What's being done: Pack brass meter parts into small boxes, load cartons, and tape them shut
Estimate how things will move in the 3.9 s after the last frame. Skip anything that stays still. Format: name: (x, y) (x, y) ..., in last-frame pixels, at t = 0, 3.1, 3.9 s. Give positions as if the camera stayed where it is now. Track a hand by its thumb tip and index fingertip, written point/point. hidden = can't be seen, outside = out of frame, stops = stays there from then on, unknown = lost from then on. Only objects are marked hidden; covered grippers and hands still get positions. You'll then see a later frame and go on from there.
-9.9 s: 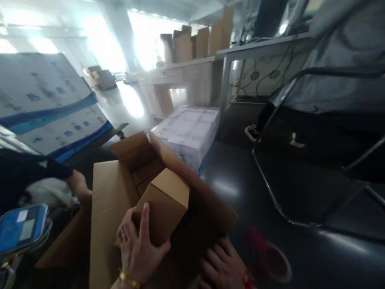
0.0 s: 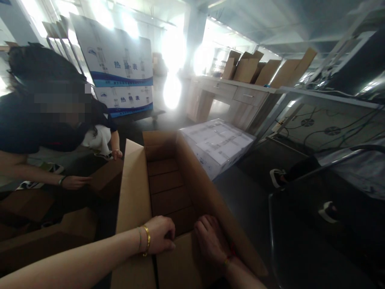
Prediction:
small brown cardboard box: hidden (169, 174) (184, 213)
left hand: (172, 248)/(172, 243) (173, 167)/(160, 153) (167, 235)/(180, 194)
right hand: (199, 229)/(196, 233) (182, 239)/(182, 233) (193, 245)/(192, 243)

